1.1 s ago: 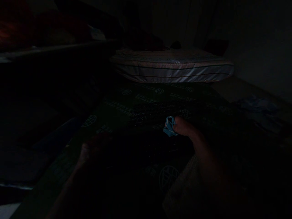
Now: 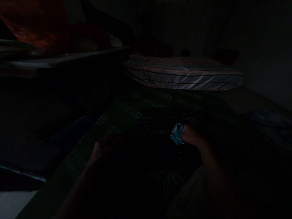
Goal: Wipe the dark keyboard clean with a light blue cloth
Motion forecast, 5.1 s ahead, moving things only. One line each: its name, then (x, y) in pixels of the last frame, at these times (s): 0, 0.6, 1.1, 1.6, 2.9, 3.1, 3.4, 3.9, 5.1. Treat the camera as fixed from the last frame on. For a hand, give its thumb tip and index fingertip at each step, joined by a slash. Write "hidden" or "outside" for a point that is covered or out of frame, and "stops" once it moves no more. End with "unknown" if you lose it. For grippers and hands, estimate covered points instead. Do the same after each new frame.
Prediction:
light blue cloth: (177, 134) (175, 136) (172, 137) (169, 140) (169, 139) (163, 142) (163, 142) (166, 142) (160, 143)
right hand: (178, 137)/(174, 139) (175, 138)/(172, 140) (175, 139)/(170, 140) (173, 141)/(166, 143) (169, 142)/(169, 145) (166, 145)/(165, 147) (168, 144)/(167, 147) (168, 144)/(167, 146) (164, 145)/(161, 148)

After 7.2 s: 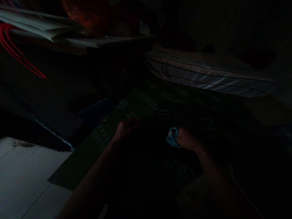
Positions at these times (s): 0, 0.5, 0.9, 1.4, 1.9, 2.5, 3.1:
light blue cloth: (173, 137) (165, 136) (167, 136) (168, 136) (163, 135) (145, 133) (143, 133)
right hand: (174, 140)/(174, 142) (167, 139)/(166, 141) (170, 140)/(168, 141) (172, 139)/(171, 140) (167, 138)/(165, 140) (150, 137)/(149, 139) (145, 136)/(145, 139)

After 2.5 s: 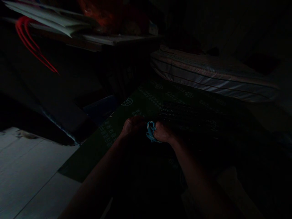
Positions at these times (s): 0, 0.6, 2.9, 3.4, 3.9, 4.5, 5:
light blue cloth: (151, 131) (149, 130) (178, 140) (174, 144) (173, 148) (176, 151) (179, 149)
right hand: (156, 135)/(155, 137) (151, 134)/(151, 137) (183, 142)/(177, 137) (178, 146)/(174, 140) (178, 150)/(172, 145) (182, 152)/(176, 145) (185, 151)/(177, 144)

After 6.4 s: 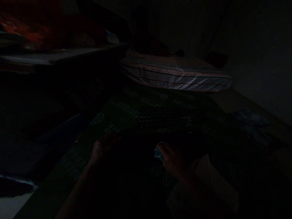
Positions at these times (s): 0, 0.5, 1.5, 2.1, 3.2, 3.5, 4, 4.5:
light blue cloth: (158, 152) (159, 157) (175, 163) (164, 180) (168, 168) (166, 166) (169, 160) (166, 164)
thin metal tool: hidden hidden (207, 199) (186, 206) hidden hidden (172, 150) (173, 162)
left hand: (120, 138)/(120, 136) (121, 139)/(120, 136) (119, 140)/(117, 139) (159, 172)/(158, 165) (162, 158)/(157, 156) (160, 157)/(155, 155) (157, 158)/(154, 158) (150, 155)/(149, 156)
right hand: (164, 154)/(156, 150) (162, 159)/(155, 153) (177, 168)/(172, 156) (163, 178)/(156, 166) (178, 175)/(173, 157) (183, 170)/(182, 173) (187, 164)/(182, 160) (188, 171)/(189, 184)

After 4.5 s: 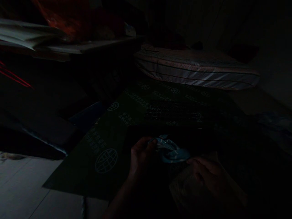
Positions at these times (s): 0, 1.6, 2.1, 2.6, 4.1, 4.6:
light blue cloth: (171, 151) (160, 164) (164, 163) (162, 163) (142, 133) (121, 133)
left hand: (156, 141)/(155, 142) (154, 155)/(152, 154) (159, 154)/(156, 154) (164, 160)/(164, 158) (128, 162)/(126, 149) (125, 163)/(126, 152)

